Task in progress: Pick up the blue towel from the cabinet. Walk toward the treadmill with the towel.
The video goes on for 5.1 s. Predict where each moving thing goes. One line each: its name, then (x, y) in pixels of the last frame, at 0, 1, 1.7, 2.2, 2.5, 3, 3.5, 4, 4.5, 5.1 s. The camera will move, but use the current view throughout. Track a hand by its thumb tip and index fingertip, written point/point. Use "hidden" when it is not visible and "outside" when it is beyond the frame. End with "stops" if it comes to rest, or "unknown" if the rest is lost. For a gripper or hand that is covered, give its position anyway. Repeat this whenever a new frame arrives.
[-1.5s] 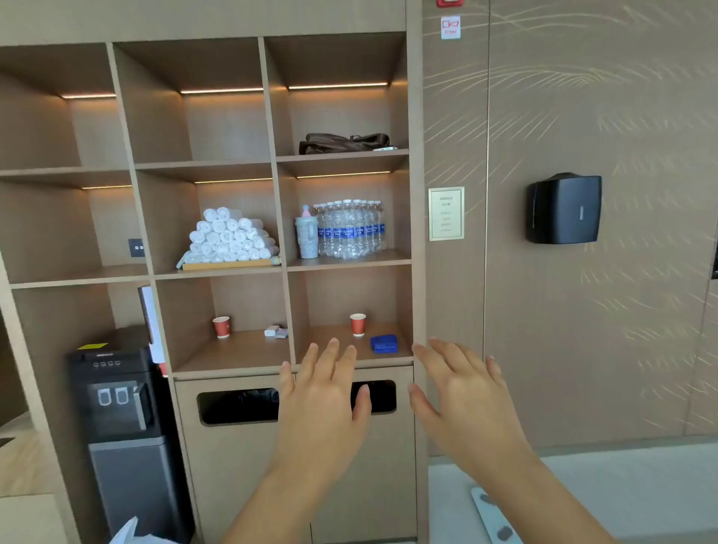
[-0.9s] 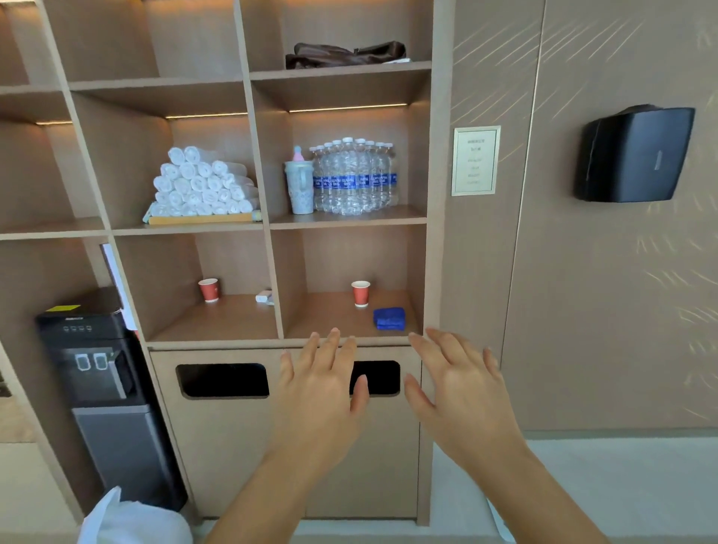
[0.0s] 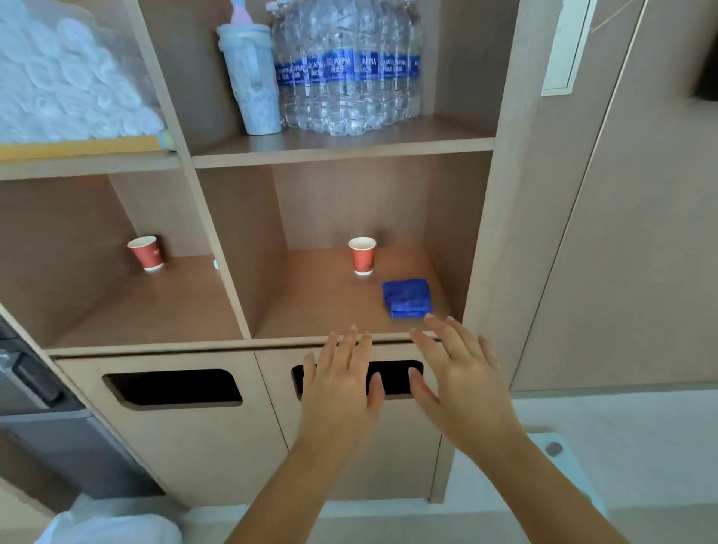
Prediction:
blue towel: (406, 297) (406, 297) (406, 297) (408, 314) (402, 310) (385, 310) (370, 333) (429, 395) outside hidden
left hand: (375, 375)/(366, 348) (389, 316)/(387, 305) (393, 341)/(391, 314) (399, 338)/(400, 319) (391, 325)/(396, 310) (368, 320)/(371, 300) (346, 321)/(349, 305) (413, 388)/(425, 370) (650, 515)/(665, 491) unknown
right hand: (415, 366)/(417, 340) (401, 313)/(402, 295) (400, 340)/(402, 314) (418, 345)/(408, 309) (412, 332)/(409, 307) (390, 320)/(387, 301) (375, 337)/(373, 320) (441, 404)/(438, 375) outside unknown

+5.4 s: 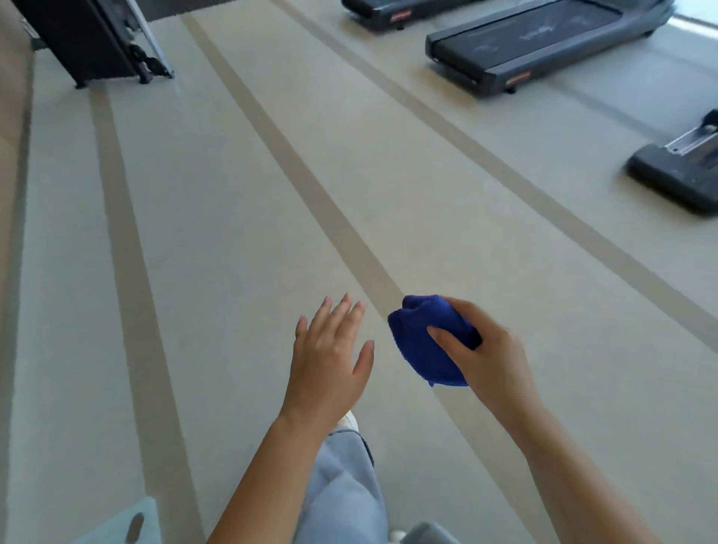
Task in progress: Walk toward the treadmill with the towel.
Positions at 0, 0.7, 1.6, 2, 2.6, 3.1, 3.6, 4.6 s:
blue towel: (432, 339) (445, 109) outside outside outside outside outside outside
left hand: (368, 341)/(360, 312) (403, 126)/(407, 117) (485, 22)/(487, 22) outside outside outside outside outside
right hand: (435, 330)/(431, 303) (455, 117)/(457, 95) (523, 8)/outside outside outside outside outside outside

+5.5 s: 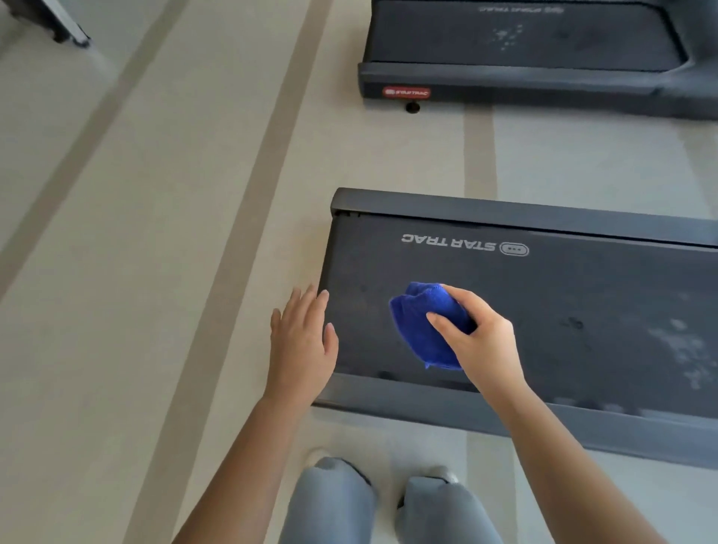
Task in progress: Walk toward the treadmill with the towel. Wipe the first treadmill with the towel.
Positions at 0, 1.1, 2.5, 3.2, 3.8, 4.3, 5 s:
blue towel: (431, 324) (368, 311) (346, 301) (349, 309) (370, 338) (386, 264) (367, 289)
left hand: (325, 323)/(322, 292) (338, 337)/(329, 323) (330, 334)/(321, 321) (330, 334)/(321, 321) (331, 333)/(322, 323) (345, 311)/(335, 299) (344, 313)/(335, 301)
right hand: (434, 315)/(435, 288) (363, 322)/(363, 311) (339, 315)/(335, 301) (343, 321)/(339, 308) (362, 352)/(357, 337) (377, 272)/(377, 258) (362, 302)/(358, 290)

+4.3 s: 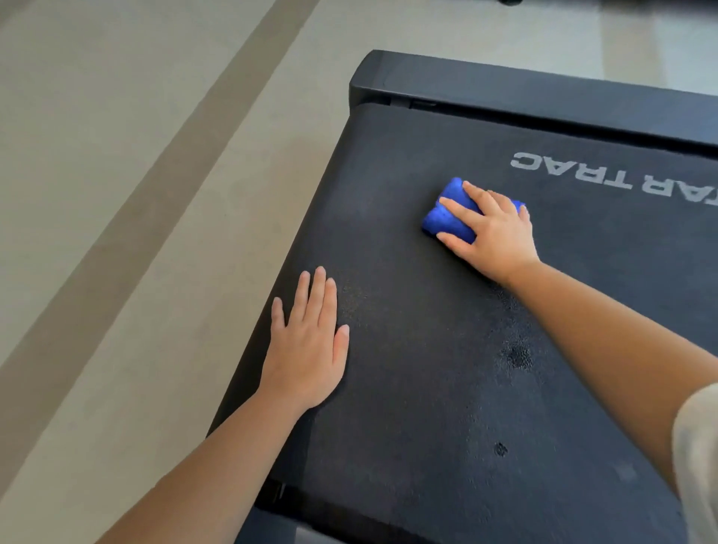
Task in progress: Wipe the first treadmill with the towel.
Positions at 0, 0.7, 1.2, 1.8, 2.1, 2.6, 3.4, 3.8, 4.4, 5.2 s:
blue towel: (468, 213) (412, 267) (401, 233) (380, 167) (414, 296) (498, 279) (506, 327) (472, 465) (427, 279) (550, 386)
right hand: (440, 231)/(445, 198) (394, 301)/(386, 270) (376, 261)/(376, 233) (350, 181)/(355, 151) (385, 323)/(383, 287) (465, 302)/(471, 272) (466, 350)/(475, 311) (419, 484)/(431, 432) (391, 302)/(399, 271) (501, 398)/(511, 357)

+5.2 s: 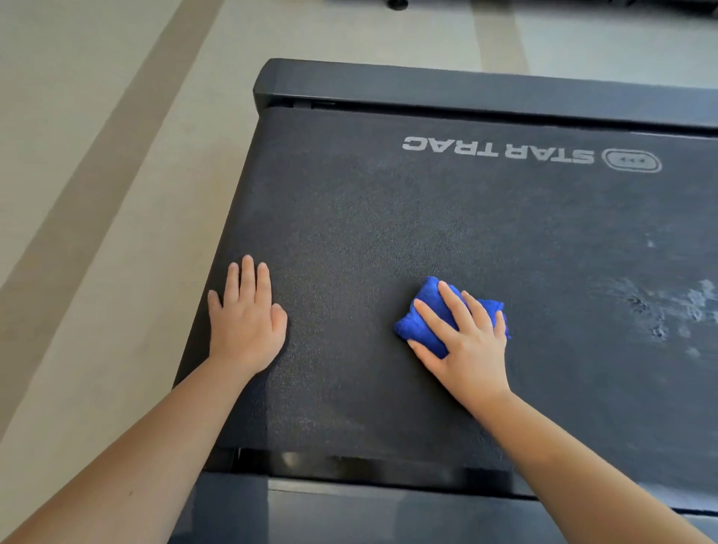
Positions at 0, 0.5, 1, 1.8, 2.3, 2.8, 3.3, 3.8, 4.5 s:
blue towel: (449, 319) (426, 265) (375, 150) (411, 144) (431, 206) (445, 237) (472, 261) (443, 361) (450, 377)
left hand: (282, 300)/(259, 262) (339, 270)/(317, 232) (339, 268)/(313, 244) (340, 270)/(314, 243) (341, 270)/(314, 241) (343, 266)/(317, 230) (340, 269)/(317, 231) stops
right hand: (414, 336)/(419, 303) (396, 286)/(396, 260) (346, 162)/(351, 136) (385, 160)/(390, 135) (410, 229)/(408, 203) (422, 257)/(424, 229) (445, 282)/(448, 255) (412, 384)/(416, 346) (411, 393)/(421, 357)

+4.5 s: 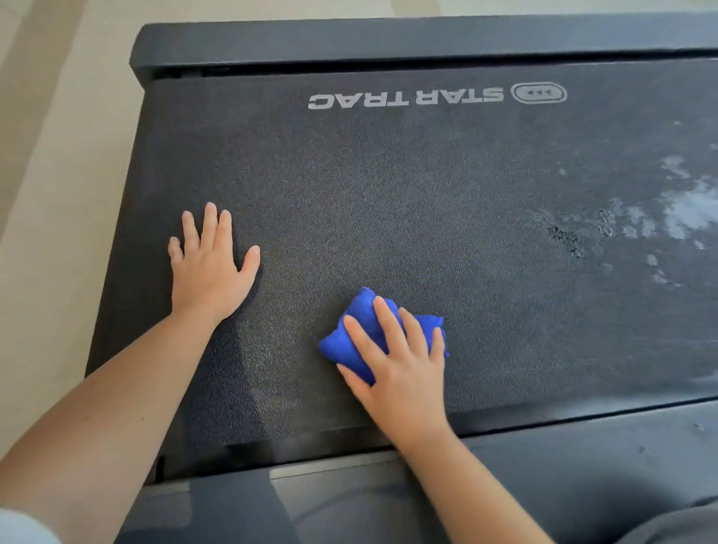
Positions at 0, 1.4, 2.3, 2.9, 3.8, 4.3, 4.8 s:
blue towel: (380, 335) (384, 147) (407, 135) (429, 95) (463, 219) (592, 286) (499, 314)
left hand: (252, 246)/(221, 211) (355, 240)/(328, 213) (354, 239)/(330, 209) stops
right hand: (343, 359)/(350, 321) (355, 171)/(357, 145) (380, 156)/(380, 129) (402, 108)/(408, 80) (429, 235)/(435, 209) (548, 296)/(560, 272) (469, 335)/(473, 300)

